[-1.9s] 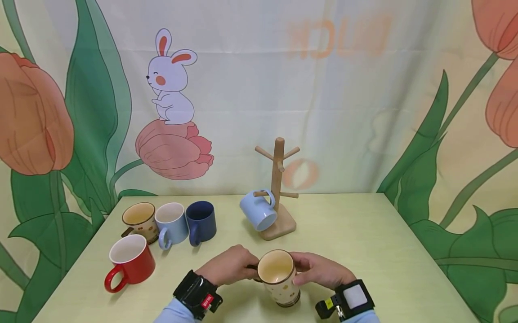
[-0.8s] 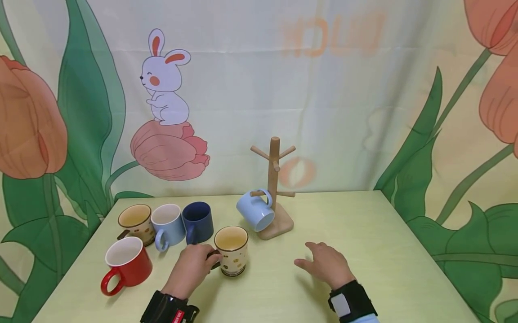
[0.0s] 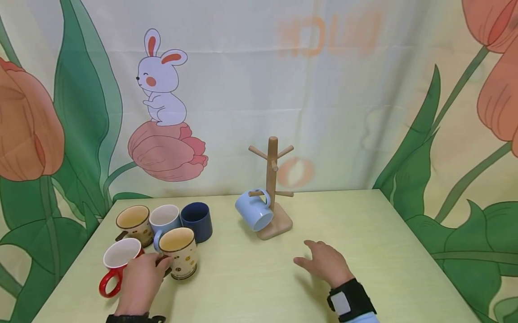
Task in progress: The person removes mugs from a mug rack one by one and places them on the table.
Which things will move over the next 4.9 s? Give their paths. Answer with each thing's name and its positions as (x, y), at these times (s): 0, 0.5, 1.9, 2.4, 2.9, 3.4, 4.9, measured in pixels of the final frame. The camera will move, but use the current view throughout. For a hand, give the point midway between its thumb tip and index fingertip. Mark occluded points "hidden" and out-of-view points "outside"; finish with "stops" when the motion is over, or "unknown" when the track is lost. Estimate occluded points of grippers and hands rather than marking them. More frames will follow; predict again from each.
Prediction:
cream patterned mug with brown rim: (179, 252) (165, 253) (158, 252) stops
left hand: (175, 252) (163, 253) (160, 244) (186, 225) (212, 214) (232, 207) (249, 193)
right hand: (291, 242) (290, 242) (289, 244) (288, 243) (288, 240) (287, 225) (279, 194)

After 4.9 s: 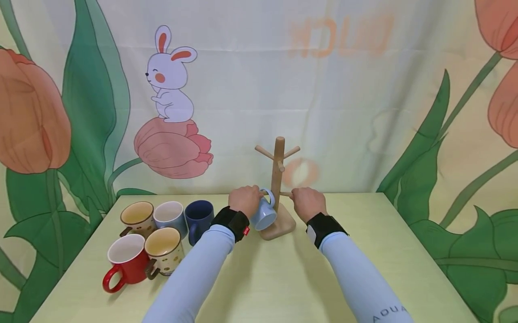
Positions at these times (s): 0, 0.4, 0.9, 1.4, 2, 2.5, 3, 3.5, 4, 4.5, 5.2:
light blue mug: (264, 214) (266, 214) (269, 217) (271, 219) (272, 220) (271, 220) (264, 216) (267, 217) (266, 215) (274, 217) (276, 217)
left hand: (253, 193) (254, 196) (256, 198) (261, 200) (264, 200) (261, 202) (247, 168) (253, 160) (254, 162) (254, 163) (255, 166)
right hand: (284, 195) (283, 193) (283, 191) (282, 187) (283, 186) (281, 187) (282, 166) (282, 166) (283, 164) (284, 161) (284, 159)

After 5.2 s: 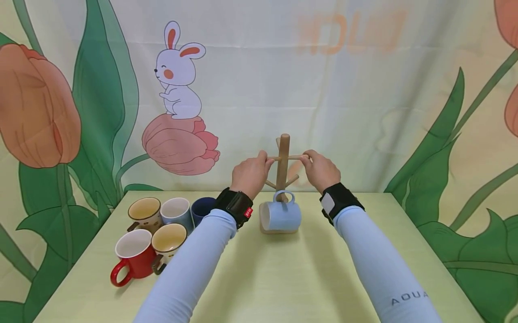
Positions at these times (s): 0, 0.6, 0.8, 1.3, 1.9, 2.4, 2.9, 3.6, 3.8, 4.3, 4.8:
left hand: (262, 164) (262, 164) (263, 165) (267, 167) (259, 174) (256, 182) (258, 185) (258, 187) (257, 189) (257, 190) (250, 200)
right hand: (291, 158) (291, 157) (290, 156) (290, 155) (292, 165) (285, 196) (285, 198) (287, 194) (288, 194) (288, 193) (294, 196)

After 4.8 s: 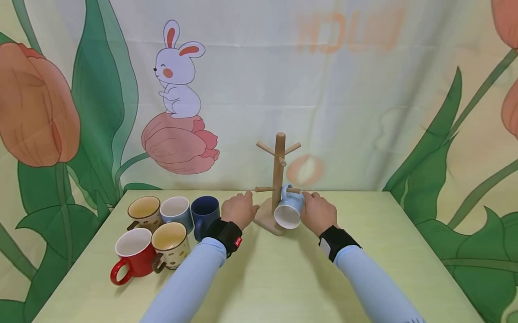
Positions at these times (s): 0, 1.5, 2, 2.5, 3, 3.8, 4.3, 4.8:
light blue mug: (289, 211) (285, 213) (282, 212) (287, 211) (298, 214) (294, 235) (282, 257) (282, 268)
left hand: (249, 199) (248, 238) (249, 241) (249, 243) (248, 244) (254, 229) (263, 232) (264, 247)
right hand: (293, 195) (279, 209) (277, 209) (281, 208) (288, 211) (284, 222) (275, 239) (275, 245)

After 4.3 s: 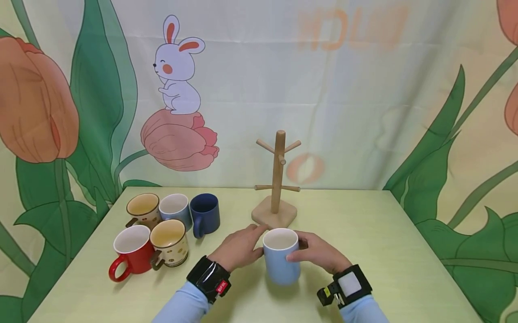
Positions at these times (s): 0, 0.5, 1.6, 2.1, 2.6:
light blue mug: (282, 256) (281, 266) (284, 255) (264, 238) (229, 230)
left hand: (262, 231) (263, 245) (259, 248) (245, 239) (222, 235)
right hand: (274, 237) (274, 243) (285, 228) (300, 235) (301, 237)

